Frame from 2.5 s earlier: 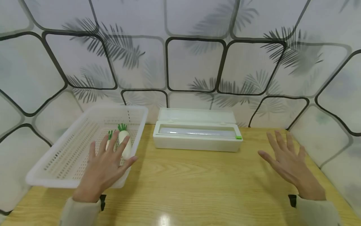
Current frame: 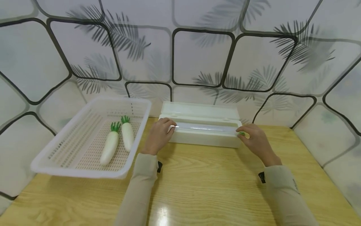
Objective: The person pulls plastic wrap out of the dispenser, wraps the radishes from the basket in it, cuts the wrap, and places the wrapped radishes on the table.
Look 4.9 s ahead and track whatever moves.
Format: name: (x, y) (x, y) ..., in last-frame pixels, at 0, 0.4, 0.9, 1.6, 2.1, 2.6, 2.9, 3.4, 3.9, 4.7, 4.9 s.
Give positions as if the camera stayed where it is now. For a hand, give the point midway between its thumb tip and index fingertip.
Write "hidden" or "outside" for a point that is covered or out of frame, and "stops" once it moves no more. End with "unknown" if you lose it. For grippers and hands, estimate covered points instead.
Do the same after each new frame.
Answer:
clear plastic wrap: (205, 129) (204, 129) (203, 128) (202, 127) (202, 127) (203, 126) (202, 125) stops
left hand: (176, 127) (175, 125) (173, 126) (171, 127) (170, 129) (170, 128) (170, 128) (177, 129) (174, 124) (169, 118) (170, 119)
right hand: (236, 134) (234, 135) (234, 132) (235, 130) (232, 128) (234, 124) (233, 121) stops

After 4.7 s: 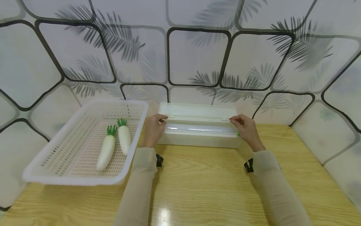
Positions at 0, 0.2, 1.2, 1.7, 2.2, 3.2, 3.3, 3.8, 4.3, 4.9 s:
clear plastic wrap: (199, 124) (198, 124) (199, 123) (200, 122) (200, 121) (200, 118) (200, 118) (201, 115) (202, 113) (203, 108)
left hand: (166, 120) (167, 121) (167, 114) (166, 109) (166, 106) (165, 98) (165, 97) (164, 92) (163, 86) (161, 78)
right hand: (231, 120) (232, 119) (235, 114) (235, 111) (237, 112) (241, 104) (242, 103) (245, 97) (249, 92) (256, 84)

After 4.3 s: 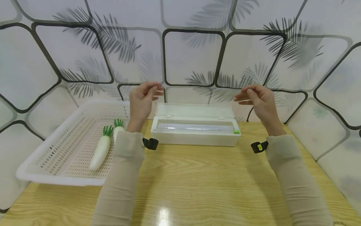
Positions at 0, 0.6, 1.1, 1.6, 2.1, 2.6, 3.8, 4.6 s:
clear plastic wrap: (197, 112) (198, 107) (200, 103) (199, 104) (200, 106) (199, 118) (197, 145) (197, 162)
left hand: (159, 86) (157, 78) (156, 70) (156, 72) (153, 77) (148, 98) (146, 154) (155, 185)
right hand: (243, 91) (249, 84) (253, 77) (255, 79) (260, 83) (265, 103) (258, 156) (246, 183)

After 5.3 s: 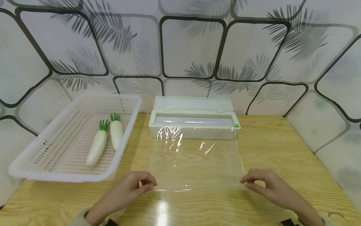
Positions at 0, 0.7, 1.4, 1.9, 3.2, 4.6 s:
clear plastic wrap: (197, 158) (197, 161) (196, 162) (196, 162) (190, 165) (190, 165)
left hand: (156, 186) (156, 193) (155, 194) (155, 195) (125, 140) (109, 120)
right hand: (243, 184) (239, 192) (236, 191) (237, 193) (203, 158) (166, 145)

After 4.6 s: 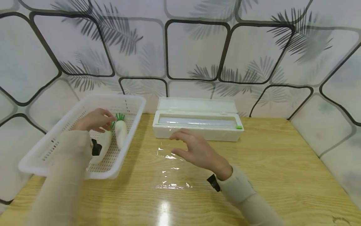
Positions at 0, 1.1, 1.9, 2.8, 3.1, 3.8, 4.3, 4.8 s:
white radish with green top: (121, 132) (121, 130) (112, 116) (116, 111) (123, 111) (143, 120) (152, 126) (161, 130)
left hand: (115, 119) (123, 133) (111, 125) (114, 119) (122, 118) (141, 126) (150, 130) (156, 136)
right hand: (170, 146) (161, 141) (164, 139) (166, 138) (167, 136) (176, 124) (178, 122) (183, 126)

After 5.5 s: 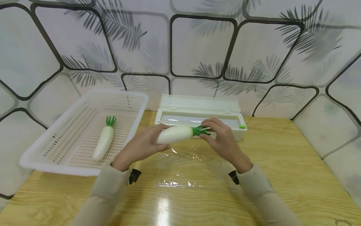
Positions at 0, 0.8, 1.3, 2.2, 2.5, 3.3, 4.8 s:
white radish with green top: (177, 134) (192, 141) (198, 151) (201, 165) (201, 166) (201, 170) (200, 166)
left hand: (170, 138) (178, 144) (180, 152) (182, 162) (181, 163) (182, 166) (169, 182)
right hand: (199, 132) (217, 144) (224, 154) (223, 170) (223, 170) (221, 169) (237, 184)

